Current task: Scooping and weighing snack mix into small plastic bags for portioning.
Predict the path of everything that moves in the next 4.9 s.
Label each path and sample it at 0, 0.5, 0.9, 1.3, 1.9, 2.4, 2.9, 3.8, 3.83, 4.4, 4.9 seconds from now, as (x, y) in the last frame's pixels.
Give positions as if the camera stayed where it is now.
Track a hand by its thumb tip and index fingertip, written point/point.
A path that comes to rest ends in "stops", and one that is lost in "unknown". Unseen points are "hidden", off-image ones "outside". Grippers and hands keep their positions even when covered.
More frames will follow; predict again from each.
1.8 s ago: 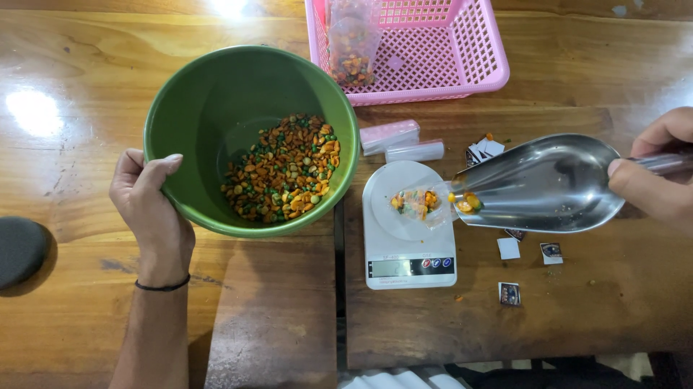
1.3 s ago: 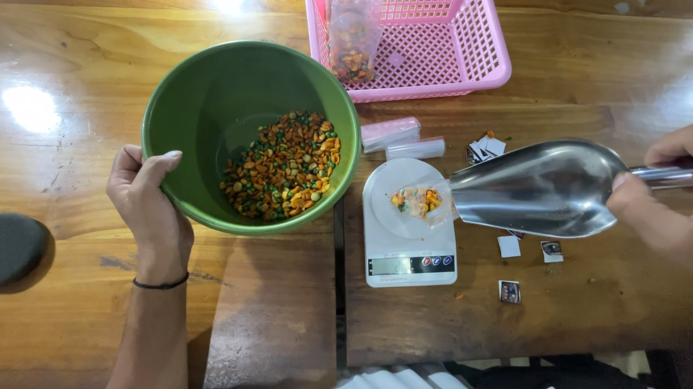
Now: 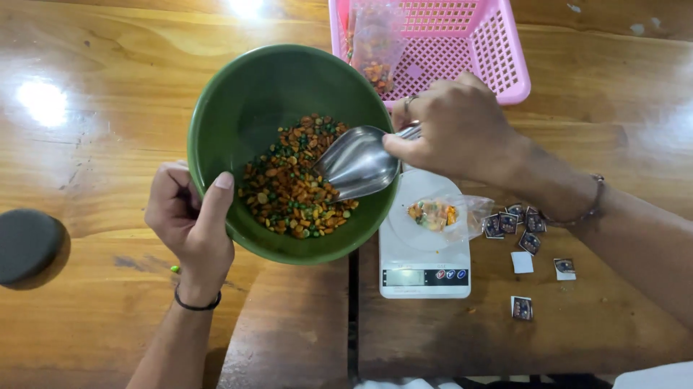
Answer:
metal scoop: (365, 160) (381, 154) (408, 147) (424, 144) (523, 182) (581, 209) (575, 202) (577, 212) (577, 213) (581, 215) (587, 218)
left hand: (223, 174)/(198, 206) (215, 170)/(195, 204) (216, 167)/(195, 202) (218, 168)/(195, 204) (211, 164)/(189, 198) (213, 163)/(189, 198) (213, 164)/(190, 198) stops
right hand: (386, 138)/(402, 133) (422, 133)/(428, 141) (455, 128)/(460, 139) (475, 125)/(474, 140) (575, 162)/(572, 175) (643, 197)/(647, 199) (640, 194)/(652, 195) (649, 210)/(662, 202) (649, 210)/(662, 202) (654, 211)/(667, 205) (660, 215)/(673, 210)

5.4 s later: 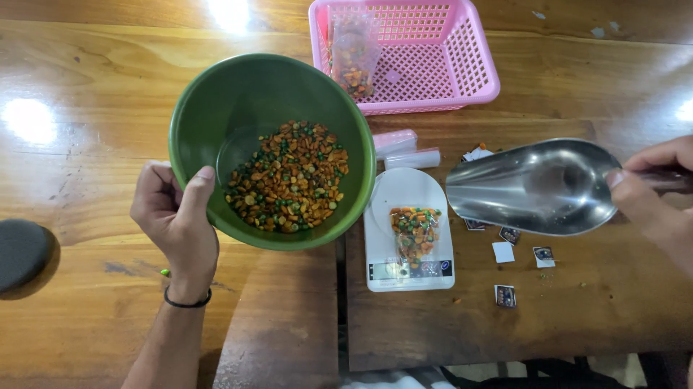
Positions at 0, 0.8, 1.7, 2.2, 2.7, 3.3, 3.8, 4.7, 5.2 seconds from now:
green plastic bowl: (272, 151) (264, 147) (262, 147) (261, 143) (262, 144) (271, 136) stops
metal scoop: (550, 187) (465, 170) (423, 264) (488, 187) (444, 131) (461, 149) (457, 152) (470, 160) (461, 159)
small clear plastic bag of snack mix: (416, 234) (416, 234) (416, 218) (439, 212) (410, 196) (409, 198) (417, 194) (423, 194) (426, 195)
left hand: (205, 170)/(183, 203) (189, 159)/(169, 188) (187, 158)/(167, 183) (187, 157)/(166, 182) (188, 156)/(166, 182) (362, 217)/(364, 218) (419, 211)/(429, 210) (410, 184)/(407, 189) (416, 183)/(416, 183)
right hand: (614, 175)/(626, 168) (460, 255)/(484, 221) (431, 282)/(447, 279) (473, 203)/(500, 221) (434, 175)/(454, 168) (434, 189)/(467, 195) (437, 192)/(467, 201) (443, 181)/(477, 174) (452, 182)/(485, 200)

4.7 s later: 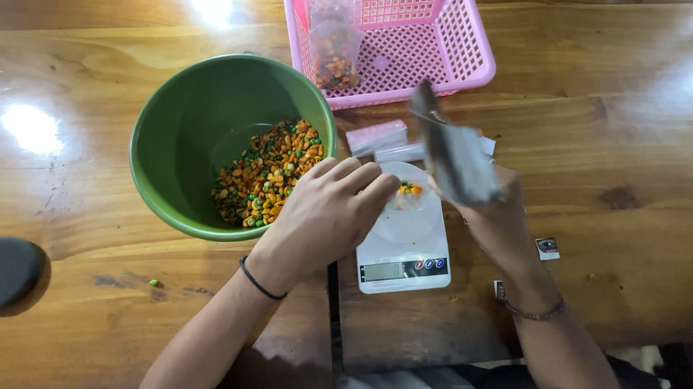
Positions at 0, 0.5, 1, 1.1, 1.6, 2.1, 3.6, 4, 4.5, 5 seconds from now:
metal scoop: (458, 155) (448, 153) (450, 154) (447, 155) (443, 159) (434, 155) (447, 151) (455, 157) (468, 154) (495, 150)
left hand: (387, 188)/(383, 194) (392, 187)/(393, 187) (398, 194)/(405, 185) (401, 196)/(406, 187) (398, 193)/(394, 197) (403, 197)/(407, 187) (405, 203)/(403, 190) (412, 208)/(411, 205) (415, 226)/(423, 192) (410, 239)/(416, 153)
right hand: (431, 177)/(465, 169) (439, 178)/(474, 198) (428, 174)/(471, 198) (428, 174)/(465, 200) (431, 179)/(455, 197) (432, 179)/(454, 200) (436, 170)/(467, 196) (427, 175)/(473, 194) (431, 173)/(463, 192) (444, 165)/(470, 141)

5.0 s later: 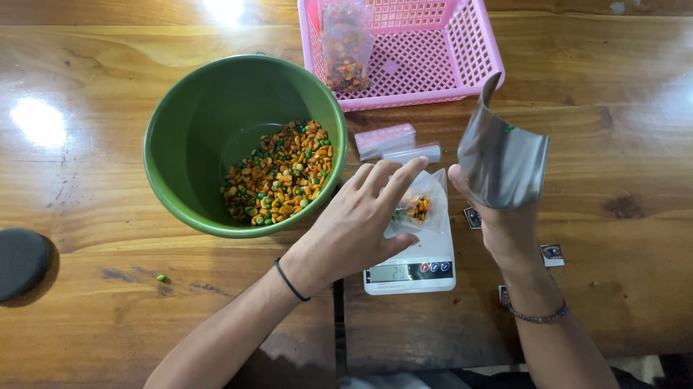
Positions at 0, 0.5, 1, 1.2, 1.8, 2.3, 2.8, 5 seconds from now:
metal scoop: (502, 158) (522, 147) (394, 93) (298, 136) (278, 160) (370, 143) (529, 184) hidden
left hand: (416, 244)/(425, 159) (418, 240)/(398, 159) (347, 267)/(354, 253) (344, 256)/(352, 240) (343, 247)/(358, 237) (340, 244)/(348, 238) stops
right hand: (452, 172)/(478, 148) (464, 168)/(494, 147) (439, 150)/(447, 116) (359, 140)/(348, 107) (322, 152)/(321, 131) (434, 153)/(414, 123) (596, 206)/(583, 166) unknown

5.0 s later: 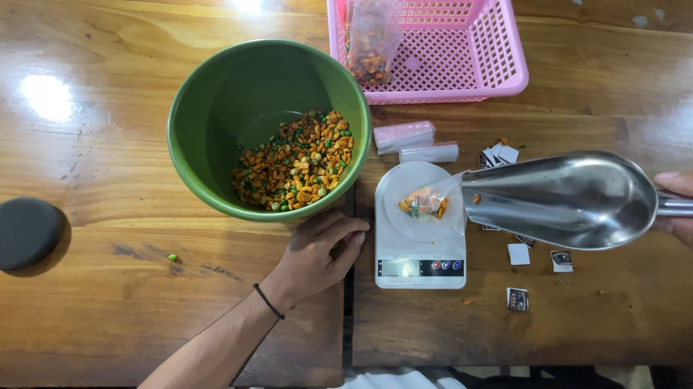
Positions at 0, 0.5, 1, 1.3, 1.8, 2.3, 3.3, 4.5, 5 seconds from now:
metal scoop: hidden (577, 201) (529, 145) (364, 115) (316, 144) (313, 140) hidden hidden hidden
left hand: (362, 232)/(369, 228) (360, 234)/(366, 228) (361, 233)/(367, 227) (356, 232)/(362, 225) (349, 228)/(354, 222) stops

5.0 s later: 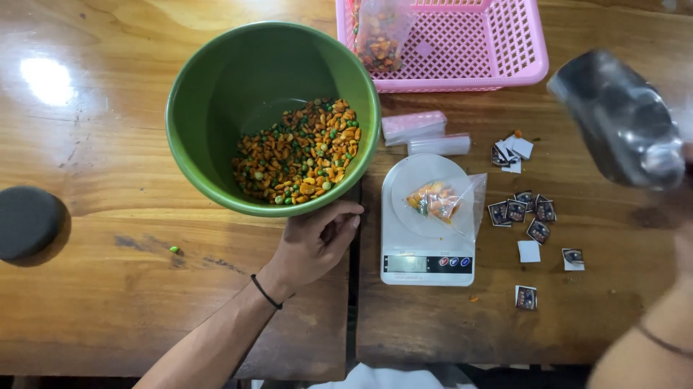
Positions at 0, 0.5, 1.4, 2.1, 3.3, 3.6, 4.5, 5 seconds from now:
metal scoop: hidden (575, 122) (550, 132) (541, 133) (328, 135) stops
left hand: (354, 222)/(360, 212) (355, 223)/(360, 213) (355, 222)/(360, 214) (355, 222)/(361, 216) (357, 224)/(360, 217) (404, 233)/(400, 188) (421, 215)/(426, 185) (422, 215)/(425, 196)

